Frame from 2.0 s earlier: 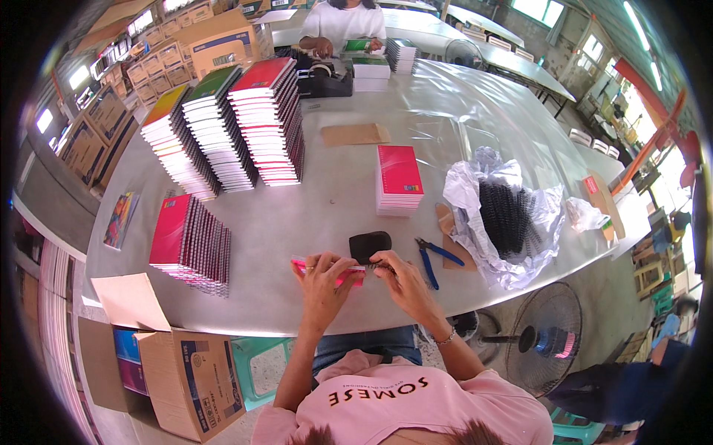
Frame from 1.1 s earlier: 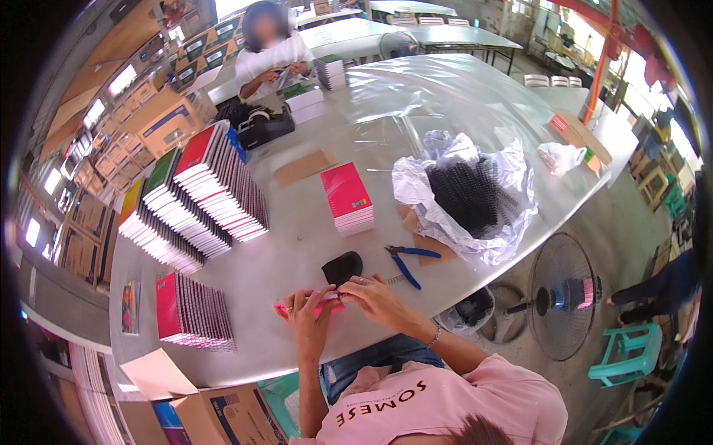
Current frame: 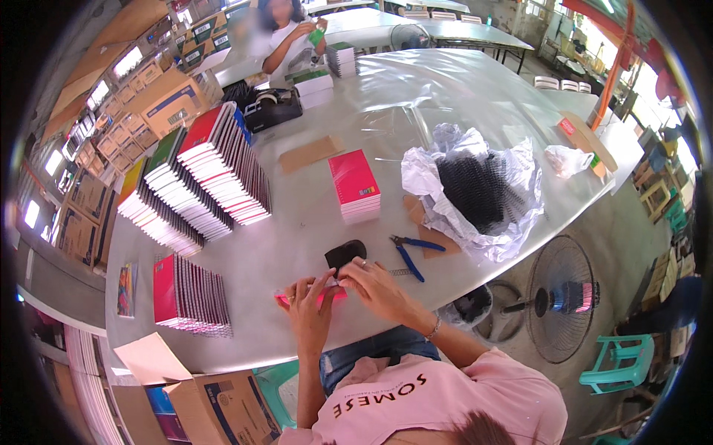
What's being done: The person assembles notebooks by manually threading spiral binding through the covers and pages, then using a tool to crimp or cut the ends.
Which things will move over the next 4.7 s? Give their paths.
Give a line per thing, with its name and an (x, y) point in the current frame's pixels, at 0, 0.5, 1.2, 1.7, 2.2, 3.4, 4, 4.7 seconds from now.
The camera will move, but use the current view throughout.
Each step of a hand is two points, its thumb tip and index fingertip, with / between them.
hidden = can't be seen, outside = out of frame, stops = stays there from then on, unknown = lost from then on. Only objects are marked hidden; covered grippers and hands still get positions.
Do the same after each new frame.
red notebook: (312, 297) (315, 290) (318, 305) (320, 301) (320, 297) (328, 300) (316, 300) (342, 283)
black rubber pad: (345, 255) (345, 255) (344, 260) (351, 280) (351, 286) (331, 274) (316, 305) (345, 260)
black spiral coil: (379, 276) (380, 273) (387, 296) (374, 299) (372, 300) (365, 303) (367, 310) (350, 272)
left hand: (335, 292)/(333, 272) (325, 287)/(292, 272) (338, 310)/(293, 292) (340, 307)/(294, 289) (339, 304)/(285, 281) (342, 310)/(298, 280) (342, 312)/(301, 280) (323, 294)/(309, 286)
right hand: (348, 285)/(346, 276) (343, 284)/(344, 278) (349, 278)/(348, 258) (362, 298)/(353, 282) (370, 297)/(351, 287) (347, 296)/(339, 283) (339, 312)/(325, 298) (407, 261)/(415, 232)

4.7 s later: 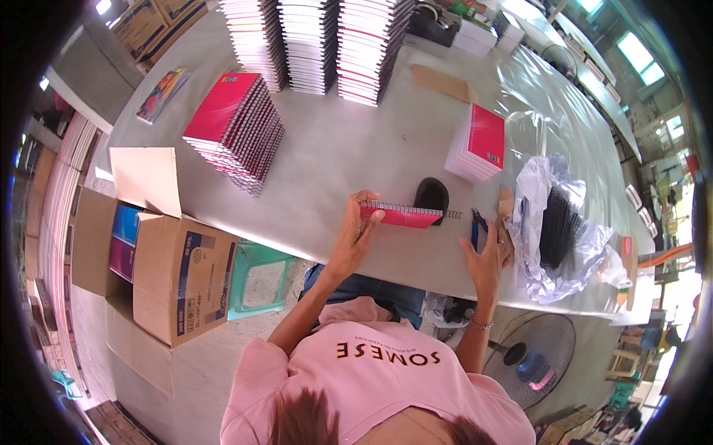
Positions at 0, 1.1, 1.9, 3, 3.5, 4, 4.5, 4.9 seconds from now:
red notebook: (401, 216) (402, 218) (401, 217) (213, 99) (219, 102) stops
red notebook: (487, 135) (487, 135) (487, 135) (487, 135) (487, 135) (496, 132) (412, 192) (361, 212)
blue-handled pliers: (478, 227) (389, 243) (379, 247) (478, 219) (485, 227) stops
black spiral coil: (412, 210) (411, 210) (400, 206) (239, 107) stops
left hand: (382, 214)/(371, 197) (373, 219)/(374, 206) (364, 224)/(371, 208) (180, 109)/(178, 117) (179, 124)/(179, 126) (344, 142)/(333, 121) (391, 190)/(398, 168) (364, 223)/(367, 209)
right hand: (463, 236)/(486, 218) (380, 269)/(396, 228) (377, 271)/(387, 235) (476, 229)/(484, 218) (508, 166)/(511, 158) (497, 143)/(507, 139) (559, 231)/(568, 229) (551, 245)/(562, 244)

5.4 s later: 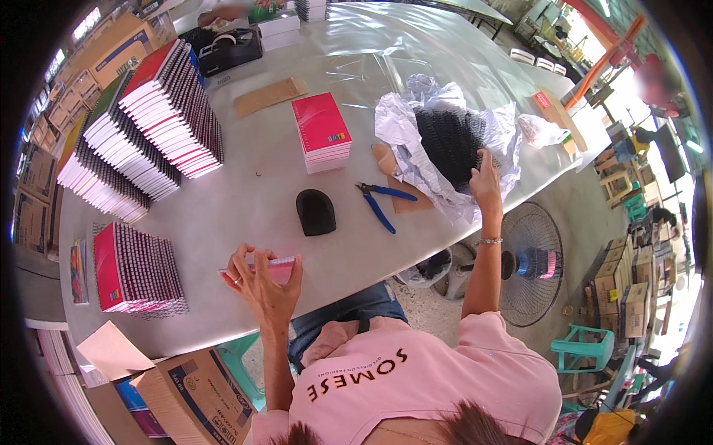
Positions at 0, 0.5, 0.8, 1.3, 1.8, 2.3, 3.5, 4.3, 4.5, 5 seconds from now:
red notebook: (263, 268) (264, 269) (264, 268) (267, 268) (265, 268) (265, 267) (269, 258) (275, 256) stops
black rubber pad: (315, 212) (315, 212) (315, 212) (315, 212) (315, 212) (315, 212) (310, 210) (311, 219) (314, 222) (303, 240)
black spiral coil: hidden hidden (489, 152) (442, 163) (332, 199) (332, 241) (326, 240) (344, 265) (340, 255) (333, 270)
left hand: (299, 261)/(271, 258) (295, 261)/(273, 259) (293, 260)/(275, 257) (299, 258)/(277, 256) (300, 255)/(276, 256) (298, 257)/(278, 252) (282, 260)/(244, 253) (293, 261)/(245, 246) (295, 261)/(235, 237) (297, 264)/(236, 234)
right hand: (474, 169)/(480, 149) (480, 169)/(486, 148) (486, 162)/(494, 146) (457, 167)/(448, 152) (350, 220)/(340, 208) (312, 249)/(304, 238) (311, 232)/(311, 208) (316, 244)/(309, 221) (322, 249)/(311, 219) (317, 257)/(305, 241)

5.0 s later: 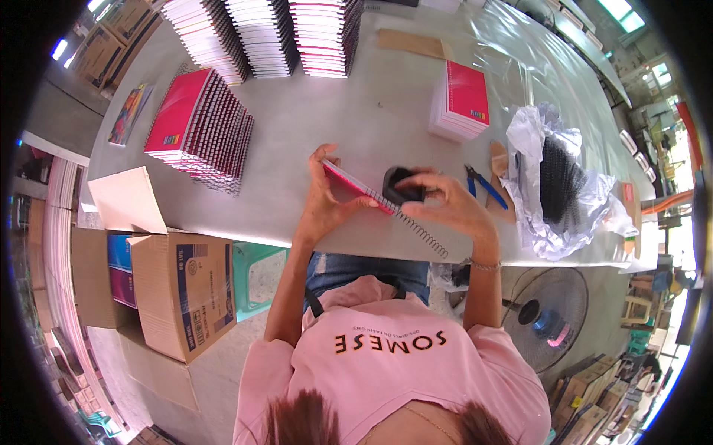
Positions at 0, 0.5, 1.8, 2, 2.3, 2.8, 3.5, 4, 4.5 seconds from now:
red notebook: (359, 187) (347, 185) (364, 196) (367, 197) stops
black rubber pad: (404, 186) (392, 210) (398, 178) (410, 173) (405, 180) (385, 184) (382, 177) (385, 173) (377, 169)
black spiral coil: (416, 228) (417, 239) (398, 220) (405, 219) (409, 217) (400, 219) (380, 216) (383, 208) (380, 199)
left hand: (375, 205)/(331, 146) (375, 212)/(337, 153) (371, 207)/(348, 165) (362, 199)/(348, 171) (357, 192)/(347, 173) (354, 191)/(352, 166) (355, 195)/(356, 160) unknown
right hand: (411, 208)/(401, 188) (405, 242)/(386, 216) (391, 204)/(396, 184) (399, 197)/(407, 171) (412, 200)/(398, 184) (382, 206)/(388, 187) (378, 189)/(386, 176) (370, 187)/(379, 172) (368, 181)/(375, 169)

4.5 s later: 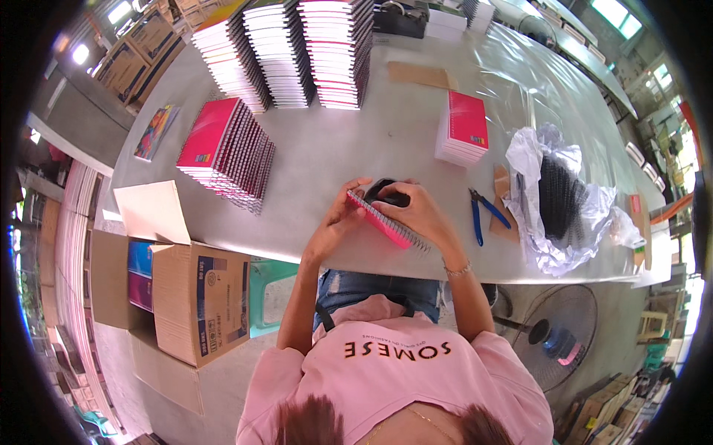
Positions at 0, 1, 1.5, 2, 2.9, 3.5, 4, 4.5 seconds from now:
red notebook: (381, 221) (394, 210) (398, 211) (397, 209) (211, 109) (205, 140) (205, 142) (211, 128)
black rubber pad: (387, 194) (400, 182) stops
blue-handled pliers: (481, 208) (462, 217) (376, 234) (374, 235) (468, 200) stops
black spiral coil: (390, 221) (400, 200) (402, 202) (402, 199) (210, 79) (226, 135) stops
left hand: (366, 212)/(367, 183) (370, 210)/(365, 200) (369, 217)/(370, 204) (360, 221)/(368, 202) (173, 114)/(180, 101) (231, 93)/(246, 89) (231, 115)/(236, 96) (227, 105)/(231, 81)
right hand: (379, 204)/(385, 194) (446, 234)/(471, 207) (376, 258)/(390, 224) (374, 258)/(388, 224) (465, 215)/(474, 195) (464, 216)/(472, 199) (464, 216)/(472, 200) (478, 137)/(485, 132)

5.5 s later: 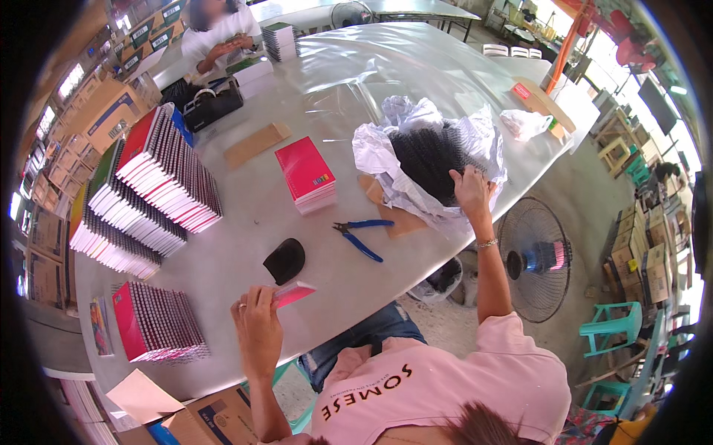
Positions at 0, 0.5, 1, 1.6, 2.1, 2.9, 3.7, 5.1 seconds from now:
red notebook: (287, 296) (284, 305) (281, 307) (282, 304) (281, 306) (280, 305) (273, 302) (264, 318)
black rubber pad: (285, 260) (285, 260) (285, 260) (285, 260) (285, 260) (285, 260) (285, 260) (304, 250)
black spiral coil: hidden hidden hidden (442, 162) (336, 264) (340, 271) (333, 261) (319, 296)
left hand: (275, 302)/(274, 295) (313, 301)/(285, 297) (310, 294)/(286, 296) (311, 289)/(290, 291) (315, 287)/(292, 290) (314, 291)/(290, 289) (283, 299)/(257, 296) (295, 311)/(246, 300)
right hand: (451, 172)/(464, 173) (454, 172)/(460, 171) (453, 171)/(459, 172) (439, 166)/(437, 158) (329, 273)/(327, 262) (329, 281)/(321, 276) (308, 281)/(307, 275) (310, 270)/(307, 249)

